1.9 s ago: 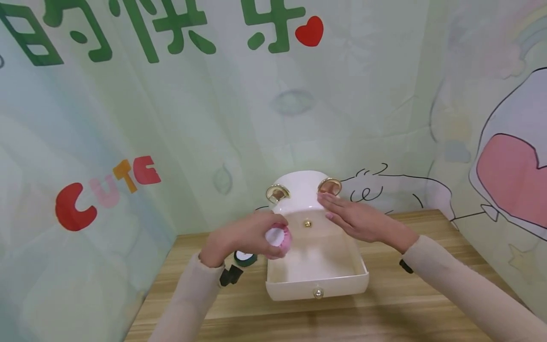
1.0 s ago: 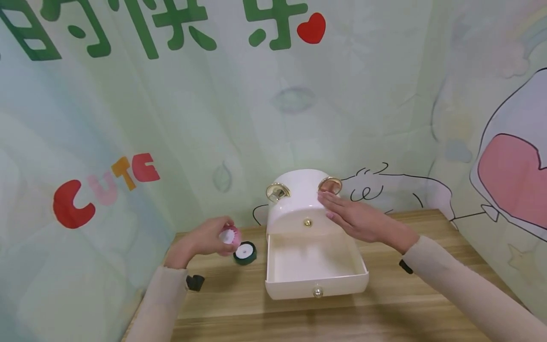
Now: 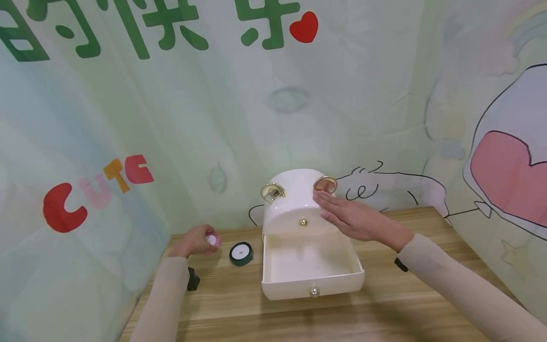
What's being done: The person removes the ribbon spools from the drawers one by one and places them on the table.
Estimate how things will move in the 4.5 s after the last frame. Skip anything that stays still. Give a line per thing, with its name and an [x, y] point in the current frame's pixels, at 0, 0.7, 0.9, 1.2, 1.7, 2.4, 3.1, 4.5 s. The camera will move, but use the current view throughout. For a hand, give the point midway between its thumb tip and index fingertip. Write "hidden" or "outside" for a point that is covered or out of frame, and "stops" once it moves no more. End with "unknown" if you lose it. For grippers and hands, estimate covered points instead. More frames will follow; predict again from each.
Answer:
pink ribbon spool: [213, 241] [207, 253] [206, 254] [206, 254] [202, 257] stops
left hand: [207, 240] [201, 251] [201, 251] [201, 252] [203, 238] [232, 235] [279, 279] [302, 291]

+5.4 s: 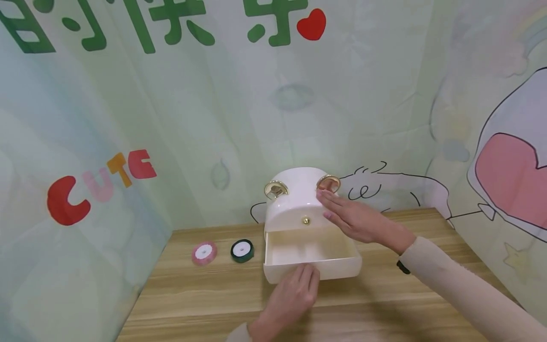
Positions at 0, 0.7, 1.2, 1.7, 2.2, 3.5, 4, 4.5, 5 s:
white rectangular drawer with gold knob: [312, 256] [308, 246] [307, 241] stops
left hand: [302, 270] [299, 248] [297, 239] [297, 238] [300, 240] [304, 255] [305, 255] [305, 255] [307, 268]

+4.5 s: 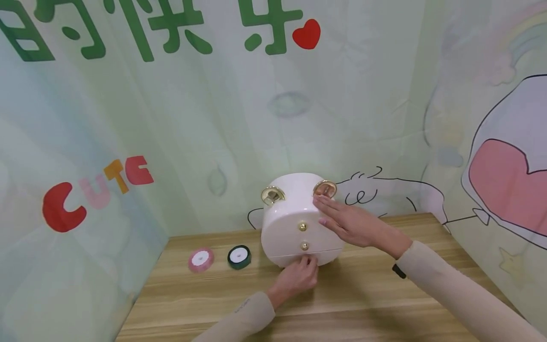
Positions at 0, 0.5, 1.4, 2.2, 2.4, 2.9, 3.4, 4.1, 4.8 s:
white curved-base drawer with gold knob: [306, 259] [307, 265] [311, 280] stops
left hand: [302, 260] [304, 274] [311, 310] [313, 319] [312, 318] [314, 316] [306, 293] [303, 276] [303, 283]

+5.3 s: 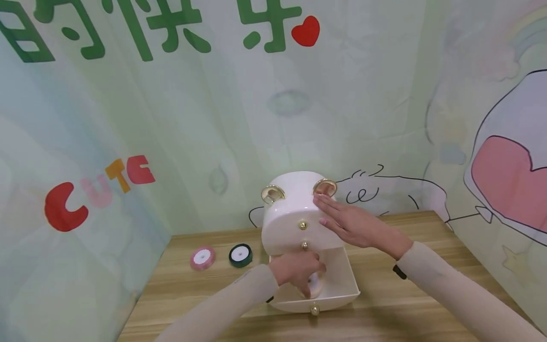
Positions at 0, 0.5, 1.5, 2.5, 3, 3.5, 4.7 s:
cream ribbon spool: [313, 281] [312, 282] [310, 279] [257, 270] [220, 276] [209, 283] hidden
left hand: [305, 285] [302, 286] [301, 283] [254, 268] [217, 274] [207, 280] [221, 268]

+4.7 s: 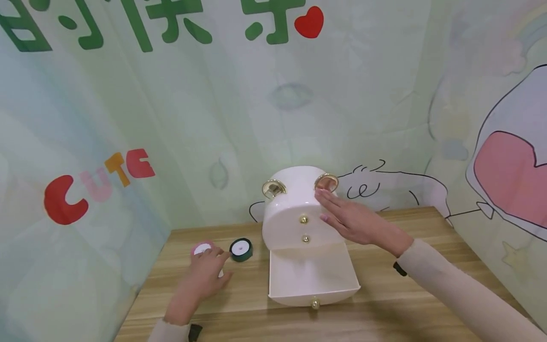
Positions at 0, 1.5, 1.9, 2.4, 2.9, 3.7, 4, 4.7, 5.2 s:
white curved-base drawer with gold knob: [312, 275] [312, 275] [312, 275] [313, 274] [312, 274] [311, 270] [310, 268] [308, 259] [307, 255]
left hand: [222, 263] [308, 330] [311, 313] [310, 302] [309, 302] [307, 292] [305, 285] [300, 267] [298, 259]

